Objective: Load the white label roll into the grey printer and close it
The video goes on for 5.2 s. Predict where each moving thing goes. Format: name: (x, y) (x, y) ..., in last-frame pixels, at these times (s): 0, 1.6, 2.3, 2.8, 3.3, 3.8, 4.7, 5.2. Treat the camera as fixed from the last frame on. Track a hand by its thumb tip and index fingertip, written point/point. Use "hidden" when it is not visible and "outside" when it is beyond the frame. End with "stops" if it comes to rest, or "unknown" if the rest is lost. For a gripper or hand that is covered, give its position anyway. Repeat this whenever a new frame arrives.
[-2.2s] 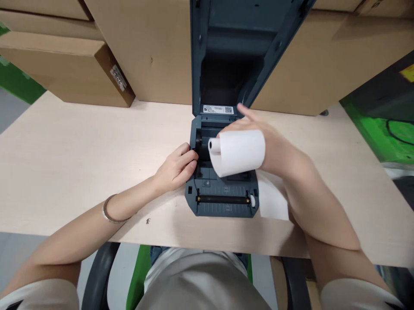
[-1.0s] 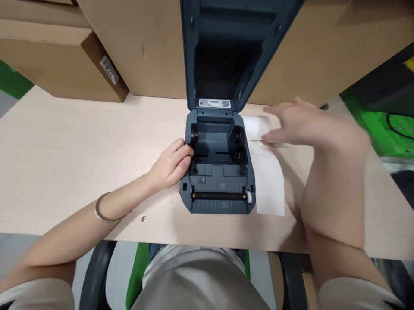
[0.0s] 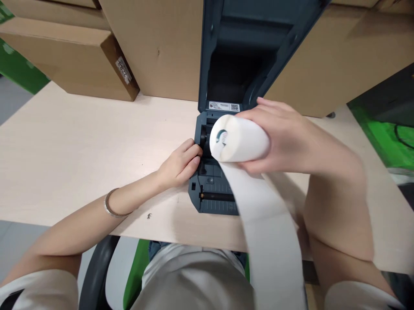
large white label roll: (241, 139) (226, 143) stops
grey printer's hinged lid: (247, 43) (247, 43) (261, 78) (268, 95) (237, 154) (234, 158) (244, 147) (249, 87)
left hand: (200, 158)/(200, 162) (199, 158)/(203, 160) (205, 242)/(219, 209) (210, 218)/(216, 199) (193, 199)/(204, 178) (196, 225)/(211, 213) unknown
right hand: (243, 159)/(231, 130) (213, 238)/(208, 188) unknown

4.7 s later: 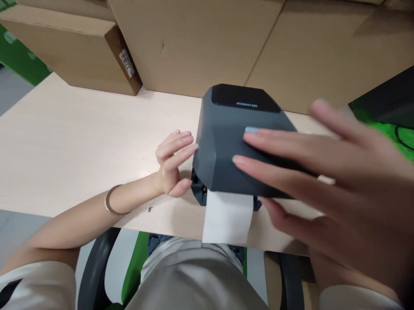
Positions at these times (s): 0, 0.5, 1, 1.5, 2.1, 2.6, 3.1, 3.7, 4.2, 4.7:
large white label roll: (228, 138) (228, 138) (228, 138) (228, 138) (226, 139) (230, 133) (290, 116) (271, 134) stops
small white paper roll: (299, 140) (299, 140) (299, 140) (299, 140) (299, 140) (299, 140) (299, 140) (299, 140) (295, 147) (278, 137)
grey printer's hinged lid: (249, 138) (256, 81) (260, 40) (266, 12) stops

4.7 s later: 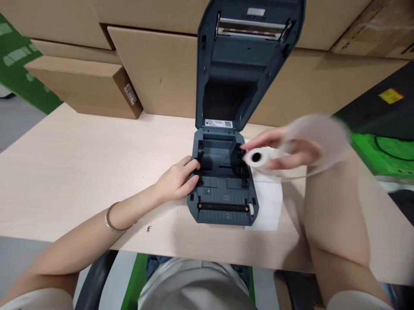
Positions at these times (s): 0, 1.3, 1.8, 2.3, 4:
small white paper roll: (260, 158) (218, 160) (217, 159) (218, 160) hidden
grey printer's hinged lid: (241, 60) (241, 60) (241, 60) (241, 60) (227, 172)
left hand: (199, 175)/(197, 174) (199, 177)/(199, 174) (199, 176)/(205, 169) (199, 176)/(210, 163) (216, 227)/(215, 219)
right hand: (256, 162)/(244, 151) (219, 210)/(208, 189) (256, 237)/(222, 219) (246, 192)/(251, 191) (232, 178)/(222, 127)

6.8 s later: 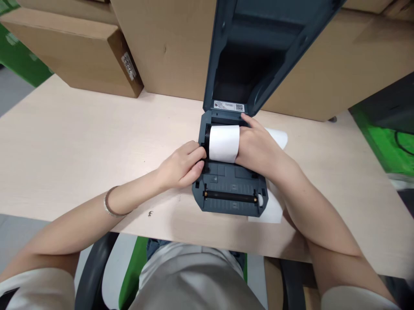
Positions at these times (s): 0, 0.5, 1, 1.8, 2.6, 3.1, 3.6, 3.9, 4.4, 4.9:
large white label roll: (275, 139) (275, 139) (275, 139) (269, 139) (313, 132) (234, 128) (228, 137) (227, 141) stops
small white paper roll: (224, 143) (303, 131) (294, 137) hidden hidden (292, 135) stops
right hand: (232, 148)/(229, 149) (317, 130)/(310, 121) (291, 143)/(291, 141) (263, 141)/(252, 125) (292, 154)/(292, 120) (231, 150)/(225, 109) (226, 149)/(217, 122) (220, 153)/(218, 124) (200, 206)/(212, 166) (190, 218)/(210, 169)

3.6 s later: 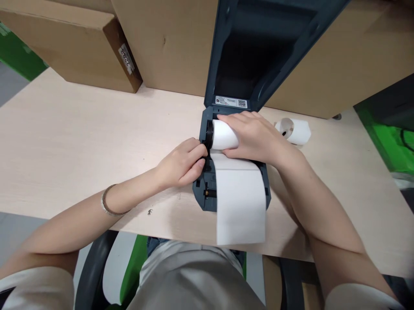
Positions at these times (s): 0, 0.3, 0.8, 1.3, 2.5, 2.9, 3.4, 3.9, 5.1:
grey printer's hinged lid: (260, 43) (260, 43) (260, 43) (260, 43) (259, 43) (274, 37) (252, 149) (243, 156) (241, 154)
left hand: (204, 160)/(207, 161) (205, 160)/(206, 162) (205, 161)/(206, 162) (205, 160)/(207, 161) (218, 206)/(213, 209) (212, 203)/(210, 215) unknown
right hand: (227, 147)/(218, 119) (221, 151)/(220, 120) (200, 205)/(212, 164) (190, 217)/(211, 167) (332, 55)/(284, 46) (363, 42)/(284, 44) (261, 149)/(243, 95) (258, 175)/(241, 106) (247, 204)/(226, 165)

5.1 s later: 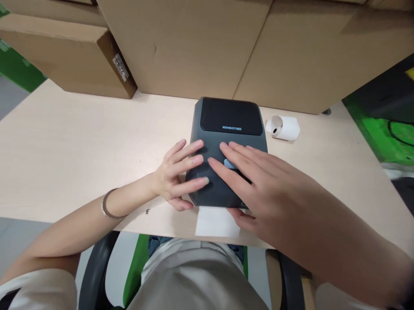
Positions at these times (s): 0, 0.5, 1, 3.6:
large white label roll: (222, 139) (222, 139) (222, 139) (257, 128)
grey printer's hinged lid: (230, 152) (240, 114) (259, 38) (236, 58)
left hand: (199, 184)/(197, 167) (193, 174)/(192, 156) (201, 170)/(202, 153) (197, 162)/(198, 158)

